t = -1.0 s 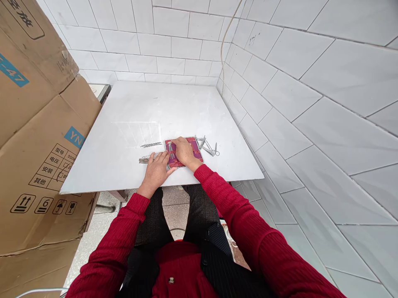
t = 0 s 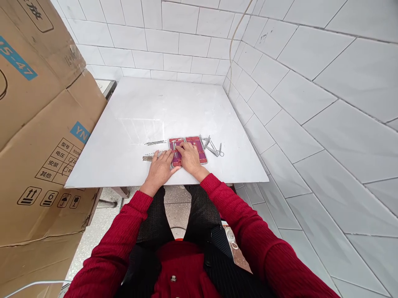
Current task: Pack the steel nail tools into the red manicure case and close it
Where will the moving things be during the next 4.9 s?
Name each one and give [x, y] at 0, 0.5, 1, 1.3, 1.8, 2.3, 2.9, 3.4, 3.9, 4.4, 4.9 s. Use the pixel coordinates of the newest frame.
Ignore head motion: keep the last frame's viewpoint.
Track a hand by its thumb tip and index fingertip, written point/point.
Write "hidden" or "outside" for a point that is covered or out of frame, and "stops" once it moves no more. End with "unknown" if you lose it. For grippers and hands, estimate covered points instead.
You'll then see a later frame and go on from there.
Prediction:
slim steel nail tool: hidden hidden [149, 144] [174, 143] [176, 142] [175, 147] stops
left hand: [179, 166]/[175, 154] [179, 166]/[174, 159] [179, 166]/[173, 161] [179, 166]/[175, 154] [179, 166]/[175, 153] [179, 166]/[176, 154] [179, 166]/[175, 154] [178, 166]/[173, 162] [178, 166]/[174, 160] [180, 166]/[175, 154] [180, 166]/[175, 153]
right hand: [181, 153]/[175, 148] [159, 148]/[159, 152] [155, 147]/[153, 148] [176, 139]/[171, 133] [179, 139]/[175, 133] [178, 140]/[174, 142] [179, 141]/[177, 143] [153, 153]/[153, 153] unknown

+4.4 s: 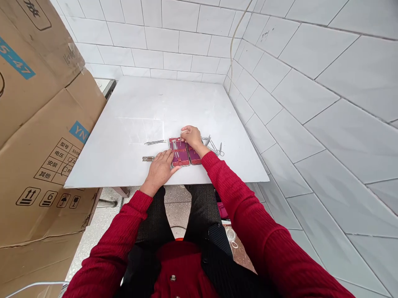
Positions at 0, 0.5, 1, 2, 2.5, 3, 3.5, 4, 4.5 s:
slim steel nail tool: [181, 139] [177, 143] [177, 148] [177, 149] [177, 150] [176, 150] hidden hidden hidden
right hand: [182, 136]/[179, 132] [179, 138]/[175, 136] [178, 142]/[174, 143] [187, 143]/[180, 141] [185, 153]/[174, 143] [183, 150]/[174, 144] [164, 141]/[162, 146] [162, 145]/[163, 147] [161, 143]/[163, 148]

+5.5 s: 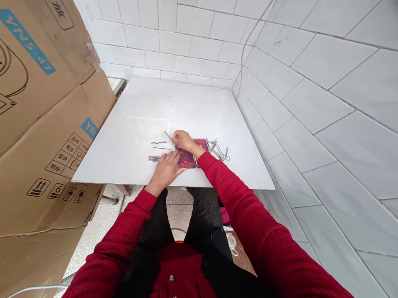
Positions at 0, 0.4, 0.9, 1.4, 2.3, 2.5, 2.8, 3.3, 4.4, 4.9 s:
flat steel nail file: [169, 137] [189, 139] [187, 143] [186, 146] [185, 151] hidden hidden hidden [186, 151] [186, 151]
thin steel nail pick: [162, 148] [162, 148] [162, 148] [162, 148] [162, 148] [162, 148] [162, 148] [163, 147] [189, 140] [189, 141]
right hand: [174, 141]/[172, 140] [189, 144]/[189, 131] [189, 145]/[185, 134] [190, 142]/[183, 138] [189, 145]/[183, 145] [177, 146]/[174, 149] [167, 147]/[165, 149] [169, 146]/[167, 149] [188, 143]/[189, 132] [190, 142]/[189, 132]

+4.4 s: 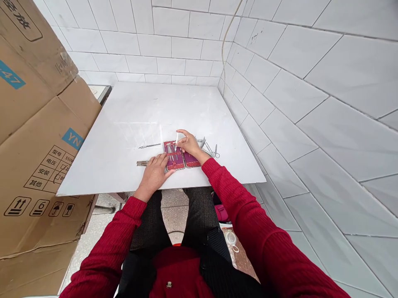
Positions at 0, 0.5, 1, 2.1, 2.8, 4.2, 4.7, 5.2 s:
thin steel nail pick: [177, 142] [177, 143] [177, 143] [177, 151] [177, 152] hidden hidden [176, 154]
double-ended steel cuticle tool: [150, 146] [150, 146] [150, 146] [150, 146] [150, 146] [149, 152] [170, 139] [178, 144]
right hand: [175, 145]/[175, 133] [177, 143]/[176, 133] [177, 144]/[175, 134] [180, 144]/[174, 145] [181, 152]/[173, 149] [155, 151]/[152, 151] [169, 140]/[167, 135] [178, 142]/[178, 132]

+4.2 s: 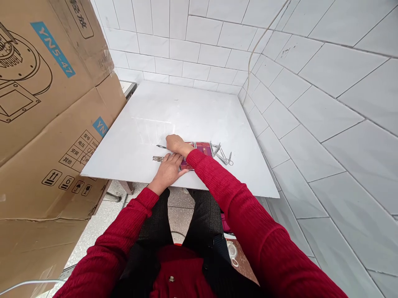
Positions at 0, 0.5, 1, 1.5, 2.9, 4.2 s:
double-ended steel cuticle tool: [164, 147] [186, 138] [193, 144] [193, 144] [193, 153] hidden
left hand: [187, 168]/[184, 157] [187, 169]/[185, 156] [188, 168]/[186, 155] [187, 168]/[185, 155] [187, 168]/[185, 155] [185, 175]/[184, 169]
right hand: [170, 148]/[167, 147] [186, 139]/[185, 134] [195, 142]/[195, 133] [194, 143]/[191, 133] [194, 153]/[192, 148] [165, 158]/[164, 160]

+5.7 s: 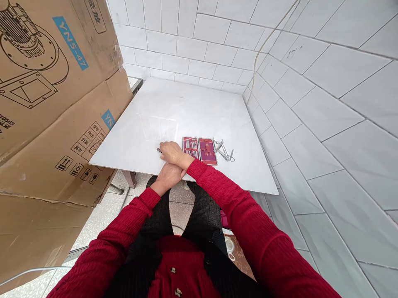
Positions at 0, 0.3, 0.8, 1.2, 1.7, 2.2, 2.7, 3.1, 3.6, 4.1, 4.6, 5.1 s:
large steel nail clipper: [160, 151] [175, 143] [194, 154] [192, 156] [190, 157] [190, 158] hidden hidden hidden hidden hidden [192, 159]
small steel nail clipper: hidden [163, 149] [163, 149] [163, 149] [163, 149] [163, 149] [163, 149] [163, 149] [163, 149] [163, 149] [178, 146] [193, 151]
left hand: [185, 169]/[185, 165] [187, 168]/[188, 160] [187, 167]/[189, 159] [186, 167]/[188, 159] [187, 167]/[188, 157] [187, 167]/[188, 159] [186, 167]/[188, 159] [185, 168]/[186, 164] [186, 167]/[186, 164] [186, 167]/[186, 165] [186, 167]/[188, 158] [186, 167]/[188, 159]
right hand: [163, 153]/[162, 150] [178, 146]/[176, 142] [200, 158]/[198, 156] [199, 161]/[196, 160] [195, 161]/[193, 159] [192, 160]/[189, 161] [185, 152]/[183, 153] [166, 148]/[166, 150] [166, 150]/[166, 150] [166, 151]/[166, 150] [182, 148]/[180, 146] [201, 157]/[198, 156]

